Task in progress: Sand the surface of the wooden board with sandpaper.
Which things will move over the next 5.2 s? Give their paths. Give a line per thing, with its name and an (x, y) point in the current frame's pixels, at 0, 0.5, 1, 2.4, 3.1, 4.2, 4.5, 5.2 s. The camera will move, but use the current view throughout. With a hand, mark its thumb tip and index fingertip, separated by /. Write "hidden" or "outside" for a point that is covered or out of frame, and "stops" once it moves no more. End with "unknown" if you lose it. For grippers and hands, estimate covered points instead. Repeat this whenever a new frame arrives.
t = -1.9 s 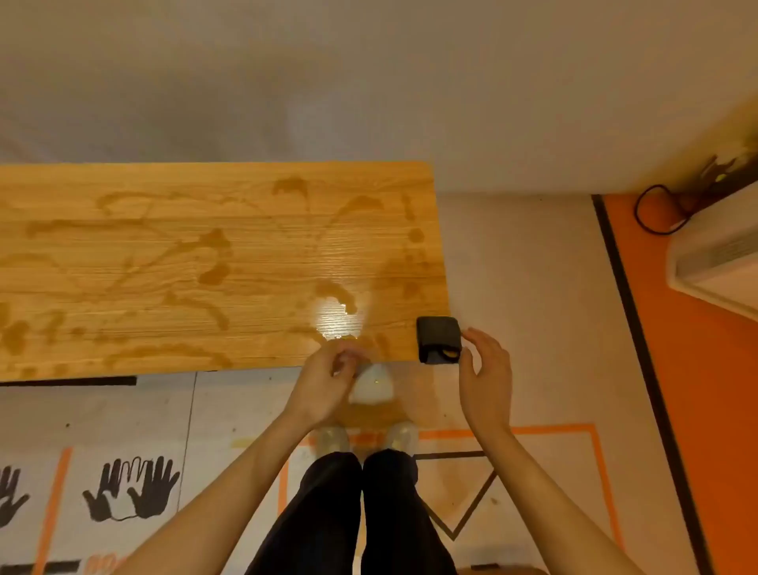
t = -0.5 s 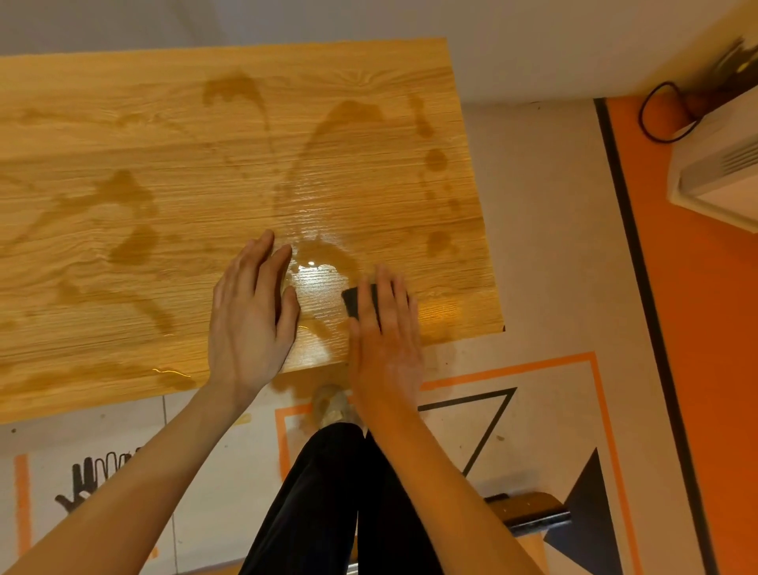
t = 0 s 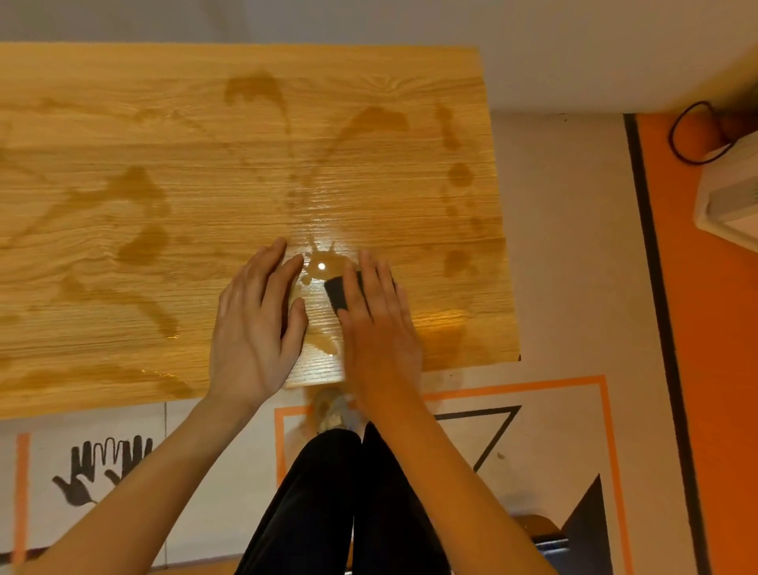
black sandpaper pad: (351, 295) (352, 282) (383, 297) (422, 275) (466, 241) (455, 161) (346, 163) (455, 124)
left hand: (295, 296)/(291, 258) (296, 295)/(291, 256) (296, 295)/(292, 257) (288, 224)/(287, 190) (291, 222)/(286, 188) (292, 223)/(287, 190) (290, 225)/(284, 190) (275, 146)/(263, 114)
right hand: (343, 312)/(363, 256) (352, 300)/(355, 244) (372, 310)/(370, 277) (416, 292)/(417, 249) (464, 246)/(467, 206) (455, 165)/(470, 125) (336, 178)/(343, 137) (464, 128)/(480, 93)

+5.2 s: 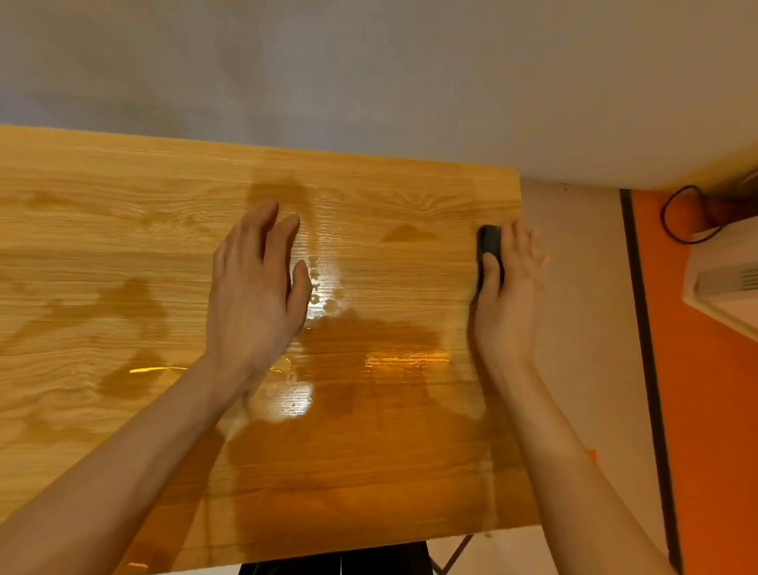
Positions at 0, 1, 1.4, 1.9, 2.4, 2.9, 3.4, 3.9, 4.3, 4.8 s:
black sandpaper pad: (491, 251) (482, 206) (394, 190) (388, 161) (369, 145) (333, 139) (515, 169) (520, 200) (526, 293) (526, 298)
left hand: (296, 260)/(285, 222) (294, 257)/(286, 217) (293, 257)/(285, 217) (298, 257)/(287, 217) (296, 257)/(285, 216) (298, 254)/(285, 213) (298, 256)/(285, 215) (297, 254)/(285, 213) (294, 256)/(284, 214) (309, 373)/(300, 323)
right hand: (501, 257)/(518, 221) (487, 212)/(507, 179) (402, 193)/(412, 150) (395, 173)/(399, 125) (367, 137)/(371, 133) (330, 124)/(337, 139) (525, 161)/(530, 145) (527, 189)/(510, 195) (517, 296)/(548, 260) (520, 304)/(544, 272)

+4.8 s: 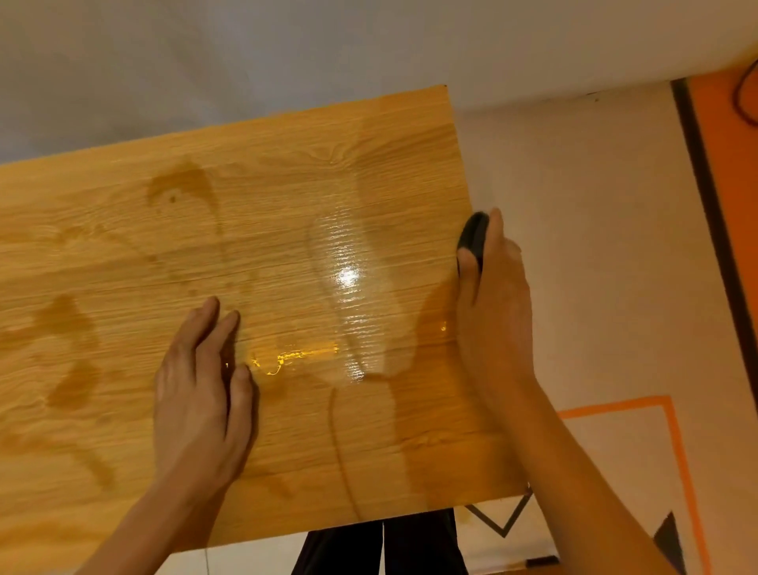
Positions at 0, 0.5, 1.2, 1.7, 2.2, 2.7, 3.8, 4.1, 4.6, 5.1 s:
black sandpaper pad: (474, 242) (482, 262) (520, 424) (497, 496) (468, 473) (478, 467) (363, 508) (234, 511) (271, 480) (333, 432)
left hand: (239, 365)/(228, 315) (237, 365)/(227, 315) (236, 362)/(225, 316) (225, 412)/(211, 358) (209, 450)/(193, 395) (201, 447)/(193, 398) (100, 441)/(95, 396) (109, 444)/(100, 395) (104, 444)/(100, 399) (103, 447)/(105, 402)
right hand: (464, 250)/(494, 205) (478, 264)/(487, 234) (518, 418)/(513, 384) (490, 495)/(517, 461) (459, 481)/(439, 468) (476, 475)/(469, 466) (364, 515)/(357, 477) (208, 525)/(214, 479) (247, 489)/(265, 442) (322, 441)/(348, 396)

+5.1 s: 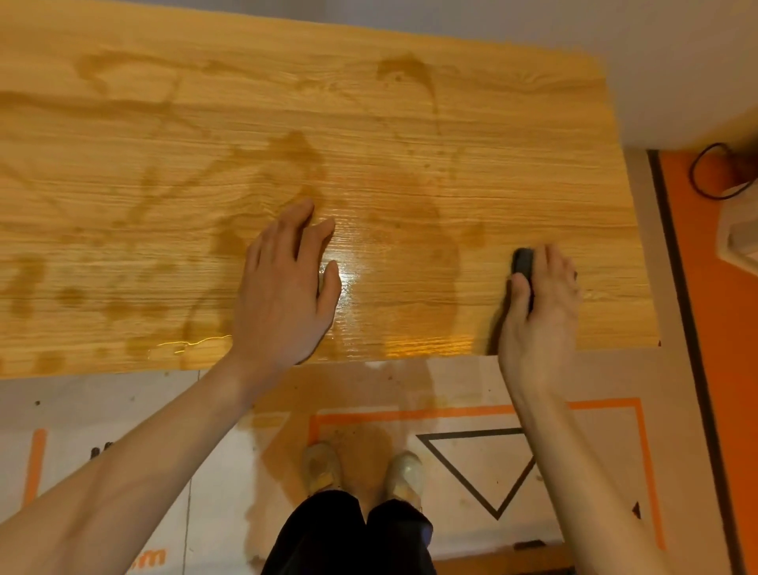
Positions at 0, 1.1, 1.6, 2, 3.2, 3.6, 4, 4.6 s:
black sandpaper pad: (528, 275) (464, 166) (408, 154) (388, 164) (470, 129) (469, 121) (376, 97) (417, 82)
left hand: (328, 260)/(322, 229) (329, 258)/(305, 213) (329, 260)/(303, 215) (328, 258)/(303, 211) (221, 166)/(207, 127) stops
right hand: (525, 276)/(544, 247) (447, 180)/(447, 147) (394, 169)/(387, 140) (375, 181)/(364, 147) (468, 129)/(475, 104) (467, 124)/(473, 99) (377, 107)/(374, 67) (418, 81)/(419, 53)

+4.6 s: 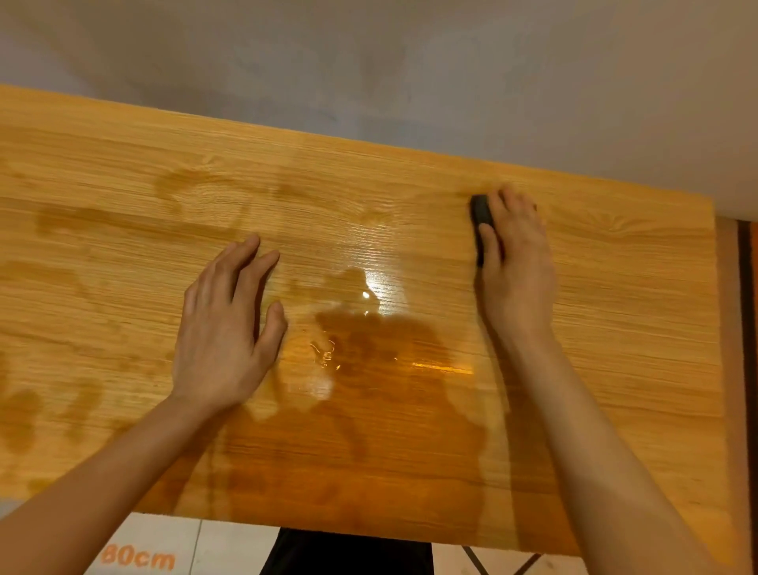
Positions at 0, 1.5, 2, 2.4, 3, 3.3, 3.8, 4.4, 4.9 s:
black sandpaper pad: (489, 223) (451, 158) (404, 140) (380, 134) (357, 210) (336, 223) (313, 231) (294, 232) (275, 234)
left hand: (277, 301)/(268, 253) (275, 300)/(267, 253) (276, 301)/(267, 252) (275, 298)/(264, 251) (277, 301)/(268, 255) (277, 303)/(270, 256) (275, 301)/(269, 254) (207, 314)/(190, 267) (206, 312)/(193, 265)
right hand: (491, 226)/(497, 192) (456, 161)/(456, 130) (400, 119)/(412, 149) (383, 115)/(390, 154) (352, 225)/(347, 188) (319, 238)/(317, 197) (296, 248)/(296, 211) (277, 251)/(275, 210) (254, 245)/(259, 207)

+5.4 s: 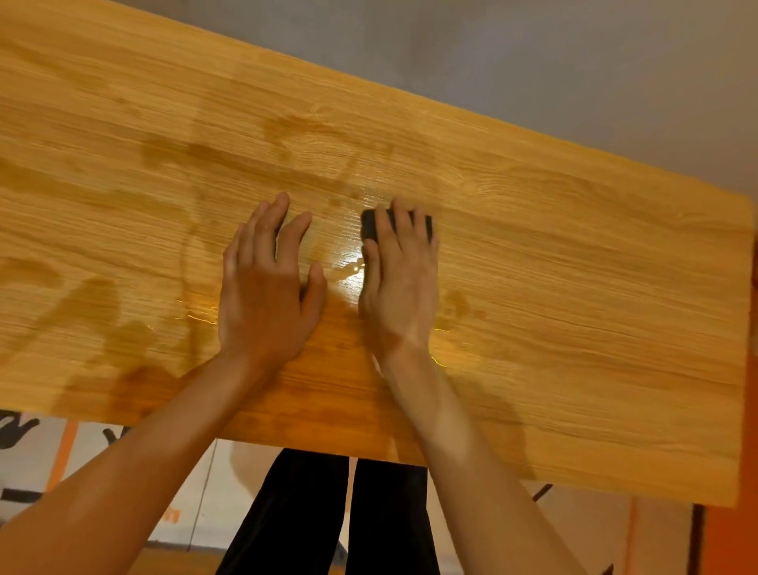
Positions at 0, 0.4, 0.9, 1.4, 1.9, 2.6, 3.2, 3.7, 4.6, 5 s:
black sandpaper pad: (396, 230) (484, 264) (530, 288) (498, 286) (492, 286) (425, 369) (364, 423) (338, 424) (364, 442) (344, 435)
left hand: (313, 262)/(296, 216) (311, 263)/(298, 218) (310, 259)/(296, 219) (313, 262)/(298, 218) (313, 259)/(298, 213) (275, 335)/(256, 282) (275, 336)/(256, 281) (273, 332)/(257, 281) (275, 335)/(260, 281) (271, 333)/(254, 276)
right hand: (379, 240)/(387, 207) (477, 274)/(498, 243) (522, 299)/(544, 271) (487, 296)/(494, 257) (483, 294)/(488, 258) (409, 385)/(409, 342) (359, 453)/(342, 413) (330, 449)/(317, 412) (370, 452)/(371, 425) (341, 438)/(327, 423)

